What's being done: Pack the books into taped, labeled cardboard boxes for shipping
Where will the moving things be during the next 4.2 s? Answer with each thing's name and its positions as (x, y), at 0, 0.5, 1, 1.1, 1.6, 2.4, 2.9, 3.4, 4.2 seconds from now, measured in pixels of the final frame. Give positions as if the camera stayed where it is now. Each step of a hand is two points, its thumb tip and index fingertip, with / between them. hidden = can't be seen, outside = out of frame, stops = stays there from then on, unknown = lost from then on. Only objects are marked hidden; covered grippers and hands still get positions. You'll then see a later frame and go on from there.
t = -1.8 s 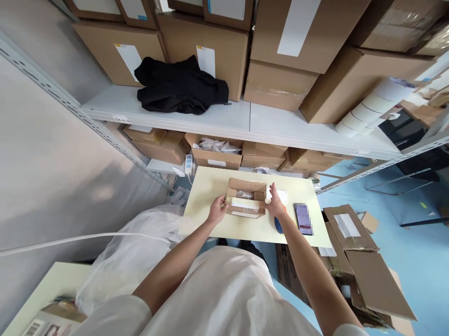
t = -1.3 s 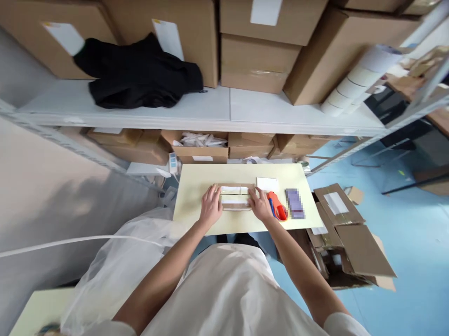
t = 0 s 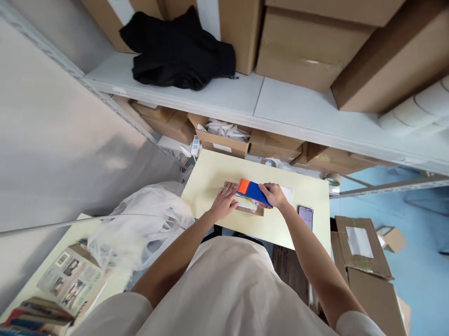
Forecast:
small cardboard box: (244, 200) (241, 202) (241, 202) (241, 202) (241, 202) (239, 198) (239, 195) (234, 191) (231, 193)
orange and blue tape dispenser: (254, 193) (255, 194) (253, 194) (252, 193) (256, 198) (256, 198) (274, 203) (279, 207) (271, 208)
left hand: (236, 202)/(238, 192) (243, 183)/(244, 190) (239, 188)/(242, 190) (234, 186)/(236, 188) (218, 190)/(219, 194) (234, 211)/(239, 180) (230, 208)/(235, 178) (252, 214)/(255, 188) (254, 215)/(256, 201)
right hand: (261, 181)/(266, 193) (264, 186)/(269, 197) (261, 188)/(269, 198) (261, 188)/(270, 199) (261, 193)/(269, 202) (259, 192)/(264, 198) (279, 200)/(284, 206) (279, 203)/(284, 211) (259, 202)/(261, 200)

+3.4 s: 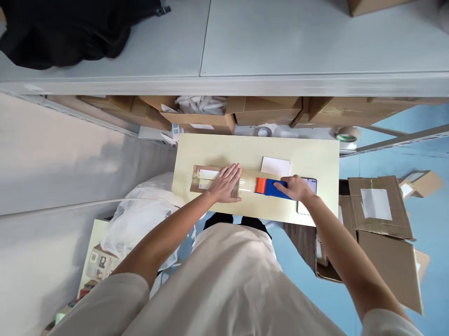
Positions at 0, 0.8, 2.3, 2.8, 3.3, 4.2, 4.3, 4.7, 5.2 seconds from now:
small cardboard box: (215, 181) (217, 179) (220, 179) (224, 179) (227, 177) (221, 176) (219, 178) stops
orange and blue tape dispenser: (272, 188) (262, 190) (268, 198) (273, 199) (273, 199) (271, 195) (273, 197) (274, 195) (270, 192)
left hand: (241, 201)/(241, 171) (244, 201)/(246, 185) (199, 195)/(187, 176) (199, 189)/(198, 176) (204, 178)/(205, 173) (236, 171)/(237, 162) (251, 170)/(253, 163) (274, 182)/(271, 183) (268, 176)/(261, 178)
right hand: (271, 184)/(279, 190) (246, 187)/(250, 184) (262, 209)/(275, 197) (230, 193)/(235, 187) (237, 180)/(241, 179) (262, 204)/(271, 198) (266, 206)/(271, 201) (280, 204)/(275, 200) (278, 194)/(267, 198)

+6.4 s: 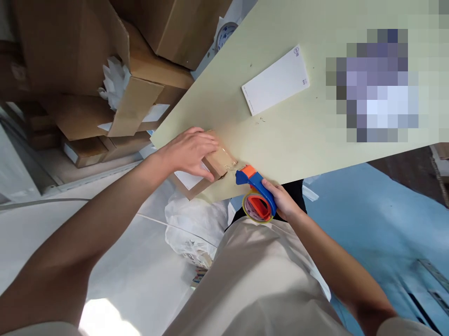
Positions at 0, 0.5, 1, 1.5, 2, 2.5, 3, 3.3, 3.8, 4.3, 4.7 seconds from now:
small cardboard box: (200, 167) (216, 162) (214, 167) (215, 161) (197, 149) (196, 147) (206, 159) (206, 159) (194, 140) (189, 138) (189, 137)
orange and blue tape dispenser: (256, 194) (243, 147) (246, 155) (272, 186) (238, 127) (257, 177) (227, 127) (252, 156) (233, 115) (265, 160) (225, 181)
left hand: (216, 150)/(215, 145) (211, 140)/(200, 123) (227, 158)/(216, 130) (208, 143)/(191, 123) (215, 145)/(193, 113) (208, 137)/(183, 109) (198, 145)/(177, 120) (198, 143)/(178, 119) (191, 143)/(163, 121) (203, 136)/(182, 107) (188, 144)/(167, 119)
right hand: (261, 179)/(253, 184) (241, 129)/(240, 139) (258, 170)/(245, 137) (281, 203)/(274, 168) (250, 142)/(237, 110) (265, 192)/(261, 158) (236, 137)/(219, 114) (266, 173)/(250, 141) (244, 134)/(229, 104) (269, 168)/(254, 137) (236, 195)/(211, 165)

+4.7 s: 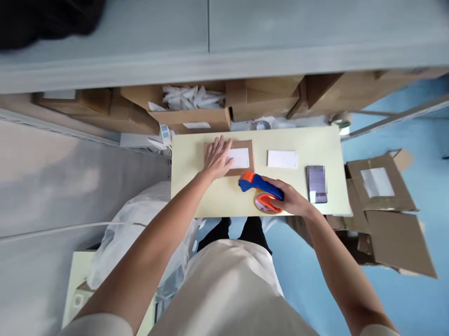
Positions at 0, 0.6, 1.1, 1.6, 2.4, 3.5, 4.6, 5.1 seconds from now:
small cardboard box: (231, 158) (236, 173) (234, 172) (241, 181) stops
orange and blue tape dispenser: (262, 191) outside outside stops
left hand: (234, 161)/(232, 142) (230, 184)/(222, 166) (224, 198)/(208, 182) (213, 191)/(215, 188) (245, 175)/(244, 165) unknown
right hand: (270, 201)/(261, 179) (330, 1)/outside (289, 157)/(289, 134) (264, 188)/(260, 181) (283, 178)/(284, 168) (297, 160)/(307, 145) (274, 152)/(271, 155) (278, 157)/(274, 147)

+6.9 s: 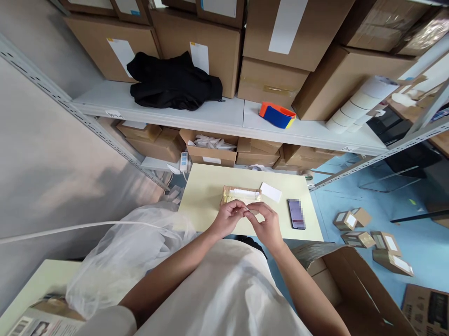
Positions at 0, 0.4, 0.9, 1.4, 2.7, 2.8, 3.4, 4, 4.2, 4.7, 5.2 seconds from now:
white shipping label: (243, 209) (239, 197) (257, 191) (273, 180) (247, 209) (248, 214) (244, 198) stops
white label backing paper: hidden hidden (229, 187) (225, 153) hidden hidden hidden hidden hidden hidden hidden
left hand: (248, 209)/(246, 213) (245, 209)/(246, 214) (212, 184)/(213, 186) (217, 155)/(220, 157) (238, 209)/(237, 203) (235, 212)/(235, 209) (231, 198)/(223, 187) (234, 198)/(229, 187) (241, 207)/(242, 194) (232, 214)/(235, 199) (230, 195)/(227, 192)
right hand: (247, 213)/(245, 210) (249, 208)/(246, 208) (272, 191)/(273, 195) (282, 189)/(282, 192) (266, 208)/(265, 211) (264, 211)/(264, 215) (256, 197)/(260, 195) (254, 200)/(259, 192) (245, 205)/(248, 193) (250, 213)/(255, 199) (261, 201)/(260, 200)

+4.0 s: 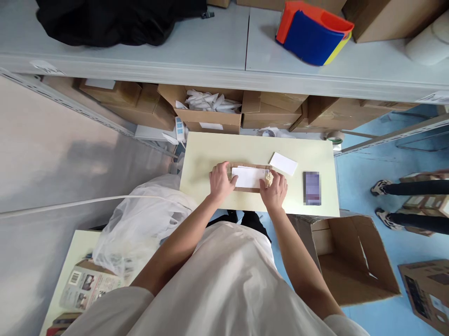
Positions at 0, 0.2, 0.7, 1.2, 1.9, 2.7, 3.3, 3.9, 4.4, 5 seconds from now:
small cardboard box: (249, 177) (247, 177) (248, 176) (249, 175) (338, 248) (308, 212) (308, 212) (308, 212) hidden hidden
white shipping label: (249, 177) (248, 176) (248, 179) (251, 178) (398, 269) hidden hidden hidden hidden hidden
large open cardboard box: (349, 259) (349, 259) (349, 259) (349, 259) (349, 259) (360, 258) (356, 232) (359, 269) hidden hidden
left hand: (236, 178)/(231, 165) (245, 189)/(247, 173) (235, 196)/(238, 179) (232, 174)/(229, 169) (386, 244)/(373, 228) (319, 234)/(318, 230) (323, 238)/(324, 233) (241, 220)/(242, 208) (186, 249)/(188, 244) (132, 317)/(129, 315)
right hand: (261, 180)/(268, 170) (251, 186)/(254, 171) (256, 195)/(263, 178) (270, 181)/(269, 178) (419, 305)/(414, 298) (311, 227)/(314, 224) (337, 219)/(339, 214) (264, 209)/(261, 196) (204, 223)/(200, 218) (139, 293)/(134, 297)

